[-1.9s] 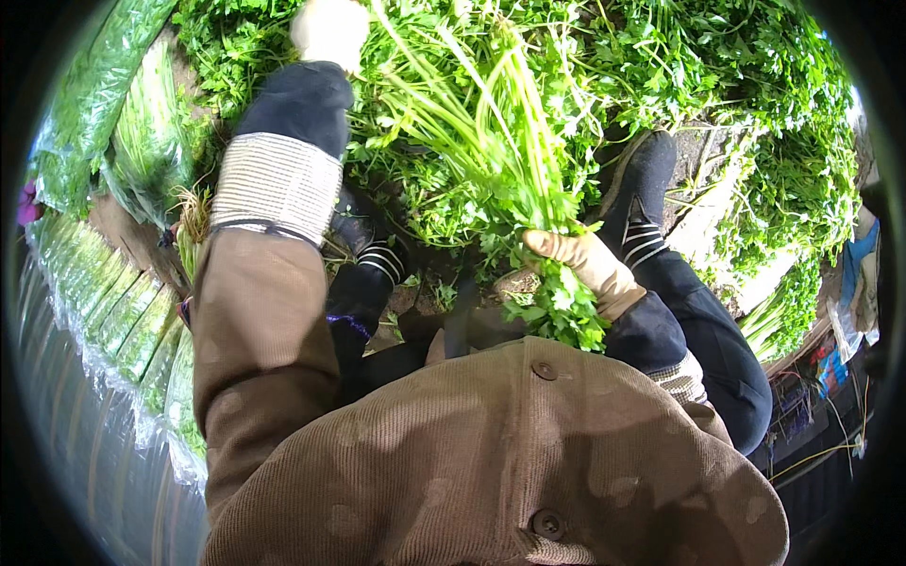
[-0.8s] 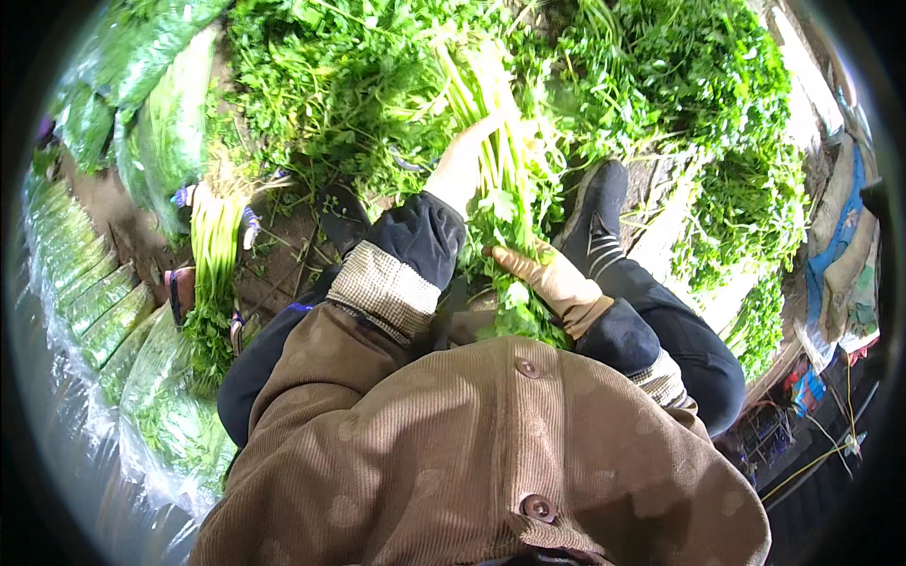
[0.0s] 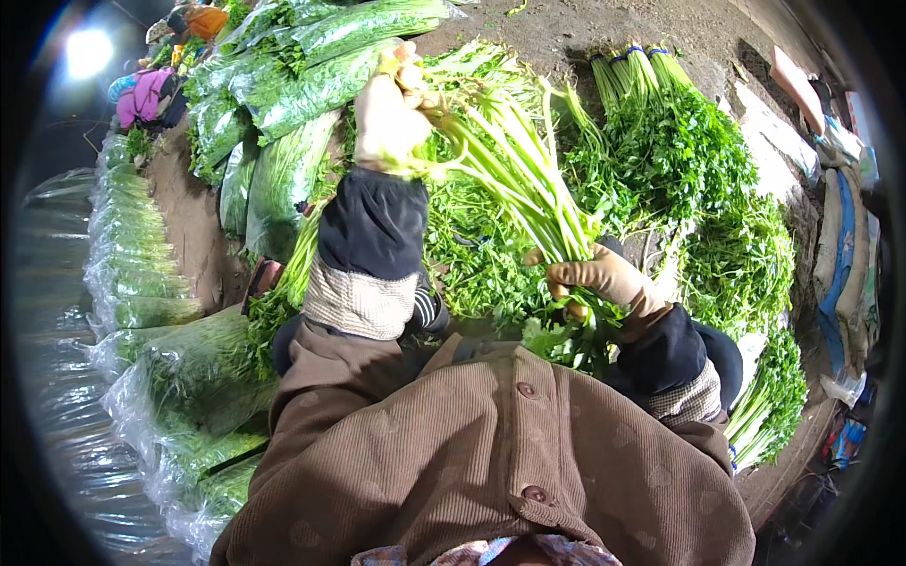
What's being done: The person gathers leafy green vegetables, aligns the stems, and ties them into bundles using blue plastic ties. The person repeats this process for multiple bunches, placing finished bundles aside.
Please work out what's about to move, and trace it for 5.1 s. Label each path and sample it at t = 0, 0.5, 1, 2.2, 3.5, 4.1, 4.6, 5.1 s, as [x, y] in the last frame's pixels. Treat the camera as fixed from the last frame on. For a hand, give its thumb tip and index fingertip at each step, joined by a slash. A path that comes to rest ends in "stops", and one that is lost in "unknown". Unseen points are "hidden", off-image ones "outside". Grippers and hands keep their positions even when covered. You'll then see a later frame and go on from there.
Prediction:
leafy celery bunch: [545, 212] [575, 241] [589, 237] [587, 258] [554, 260] [549, 272] [587, 249] [540, 205]
left hand: [372, 50]/[401, 47] [524, 134]/[515, 93] [474, 159]/[468, 150] [412, 133]/[445, 126] [304, 122]/[299, 117] [512, 246]/[515, 238] [357, 191]/[345, 175] [496, 170]/[536, 156]
right hand: [551, 273]/[532, 262] [574, 307]/[559, 287] [573, 294]/[559, 273] [584, 295]/[544, 278] [583, 268]/[571, 251] [572, 284]/[558, 238] [579, 276]/[576, 273] [538, 251]/[526, 235]

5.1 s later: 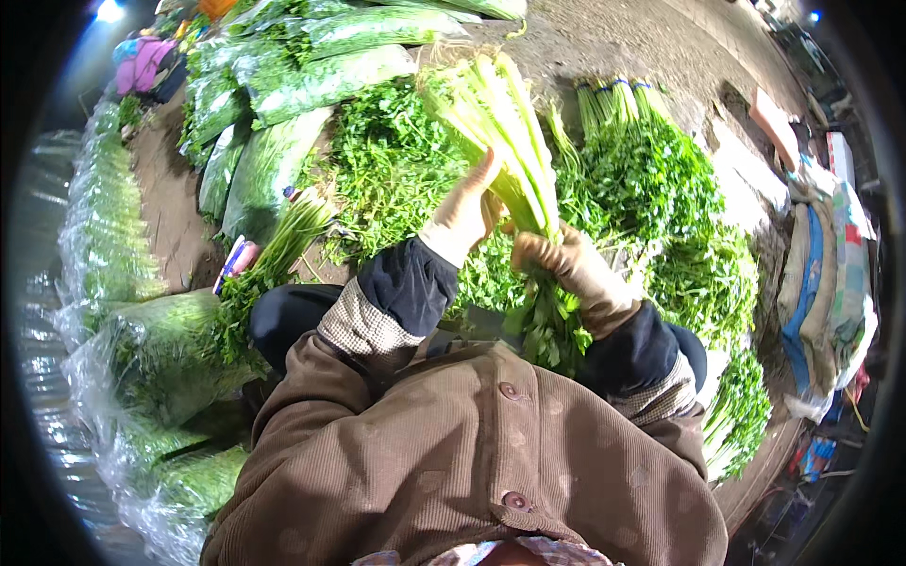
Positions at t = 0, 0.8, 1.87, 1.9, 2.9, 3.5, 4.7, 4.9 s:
leafy celery bunch: [528, 198] [525, 239] [515, 256] [515, 256] [534, 222] [453, 180] [423, 178] [433, 176]
left hand: [494, 161]/[527, 157] [404, 33]/[414, 20] [461, 158]/[462, 151] [451, 145]/[454, 140] [456, 226]/[463, 188] [457, 135]/[463, 121] [416, 140]/[426, 138] [418, 138]/[428, 135]
right hand: [525, 236]/[512, 226] [512, 272]/[500, 261] [511, 294]/[499, 275] [512, 295]/[499, 276] [526, 259]/[509, 251] [495, 147]/[469, 143] [416, 91]/[401, 80] [437, 79]/[427, 69]

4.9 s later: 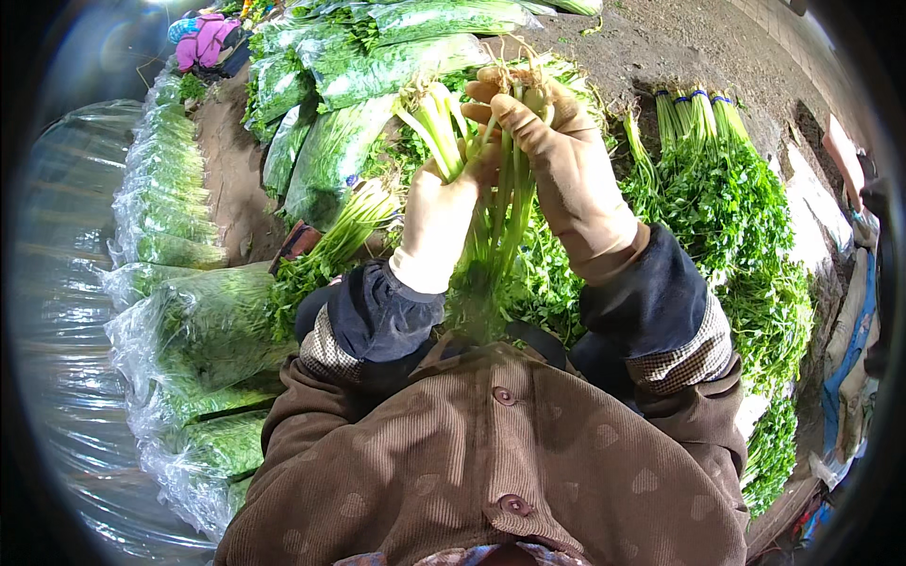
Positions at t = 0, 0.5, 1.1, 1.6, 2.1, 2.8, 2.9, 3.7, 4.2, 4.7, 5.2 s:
leafy celery bunch: [495, 198] [506, 210] [543, 169] [516, 211] [515, 217] [531, 211] [531, 203] [545, 196] [547, 185] [562, 202] [569, 173]
left hand: [483, 152]/[494, 148] [493, 150]/[505, 139] [275, 147]/[285, 144] [494, 150]/[501, 180] [507, 159]/[514, 182] [501, 150]/[500, 153] [484, 140]/[489, 146] [508, 133]/[521, 146] [486, 126]/[464, 103] [549, 152]/[545, 147] [459, 223]/[459, 214]
right hand: [503, 94]/[492, 80] [491, 119]/[479, 112] [637, 59]/[638, 60] [521, 108]/[507, 111] [513, 120]/[502, 134] [527, 108]/[526, 128] [542, 100]/[538, 119] [528, 104]/[518, 95] [569, 83]/[548, 76] [567, 101]/[548, 84] [667, 67]/[661, 61]

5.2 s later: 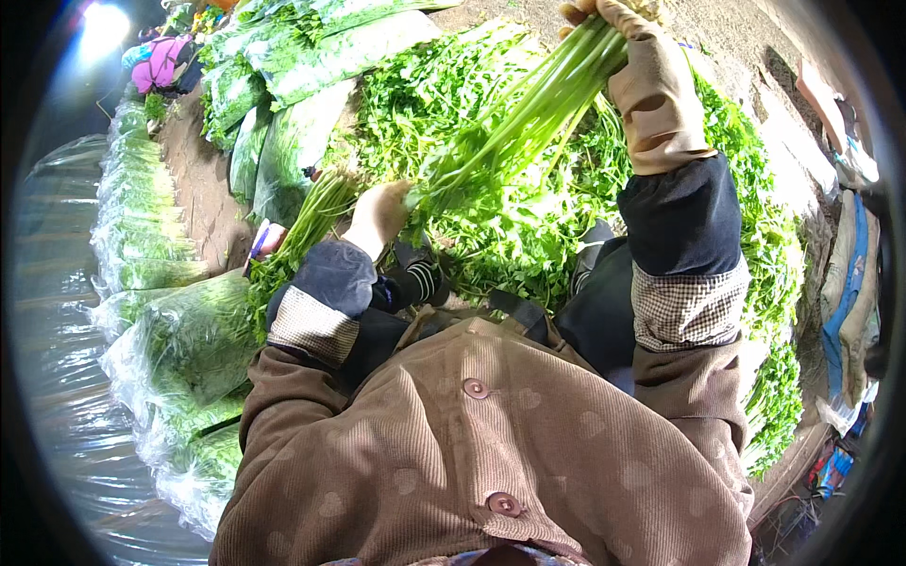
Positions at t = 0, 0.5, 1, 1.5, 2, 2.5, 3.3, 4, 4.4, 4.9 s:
leafy celery bunch: [517, 127] [510, 138] [503, 140] [566, 124] [512, 144] [509, 136] [511, 136] [543, 108] [499, 128] [514, 140]
left hand: [416, 196]/[416, 188] [493, 90]/[495, 88] [465, 110]/[471, 97] [355, 87]/[345, 65] [458, 99]/[450, 63] [474, 130]/[496, 104] [490, 107]/[493, 90] [420, 102]/[416, 96] [479, 77]/[492, 86] [478, 102]/[508, 121]
right hand: [603, 3]/outside [578, 14]/[563, 10] [598, 1]/outside [576, 20]/[567, 10] [600, 6]/outside [600, 2]/outside [571, 17]/[549, 10] [550, 9]/outside [541, 22]/outside [500, 45]/[479, 25]

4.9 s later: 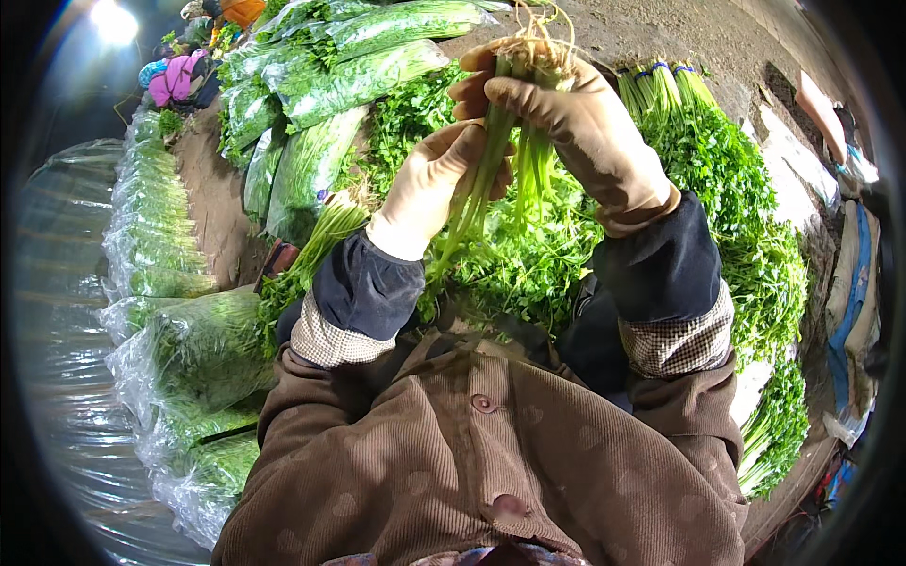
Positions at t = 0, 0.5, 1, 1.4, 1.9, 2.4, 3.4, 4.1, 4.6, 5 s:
leafy celery bunch: [510, 170] [551, 132] [544, 104] [560, 106] [524, 106] [538, 117] [557, 142] [536, 161] [499, 214] [507, 221]
left hand: [477, 134]/[506, 152] [417, 239]/[417, 243] [558, 197]/[556, 150] [407, 224]/[397, 213] [488, 161]/[489, 136] [532, 158]/[528, 148] [531, 186]/[529, 177] [491, 230]/[490, 230] [479, 163]/[502, 173] [497, 185]/[503, 184]
right hand: [494, 82]/[476, 63] [628, 22]/[615, 9] [623, 35]/[617, 25] [689, 53]/[682, 37] [677, 40]/[662, 25] [675, 33]/[655, 12] [622, 30]/[600, 7] [548, 61]/[543, 42] [497, 119]/[456, 82] [492, 123]/[459, 93]

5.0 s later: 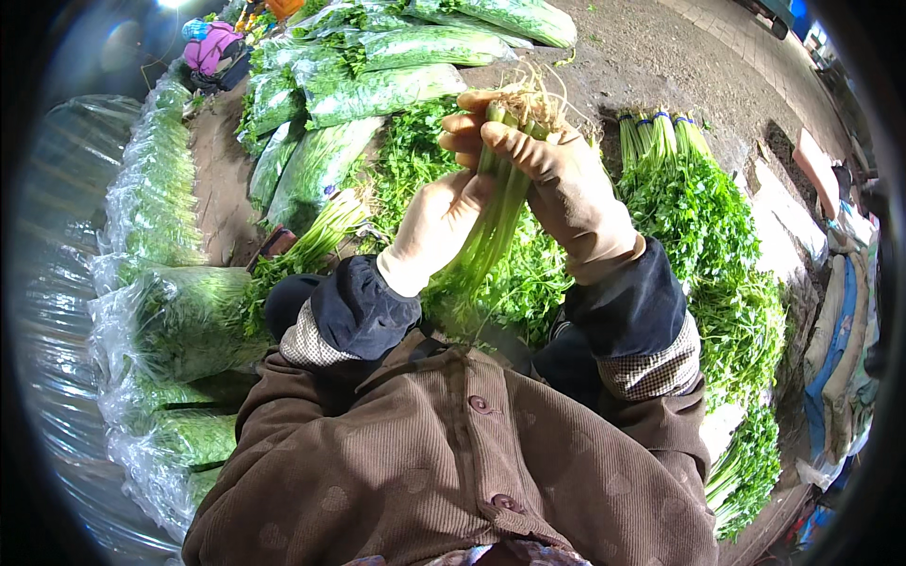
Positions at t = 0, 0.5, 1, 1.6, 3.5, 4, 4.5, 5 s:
leafy celery bunch: [495, 212] [488, 223] [495, 218] [501, 232] [307, 232] [316, 246] [309, 252] [314, 258]
left hand: [491, 182]/[497, 188] [477, 187]/[487, 178] [489, 198]/[496, 188] [488, 205]/[510, 202] [291, 226]/[293, 210] [308, 248]/[310, 235] [345, 260]/[328, 214] [346, 256]/[332, 217]
right hand: [494, 125]/[473, 101] [492, 137]/[462, 114] [513, 113]/[482, 98] [491, 145]/[469, 128] [357, 152]/[348, 166] [344, 168]/[342, 163] [340, 202]/[345, 203] [358, 235]/[362, 229]

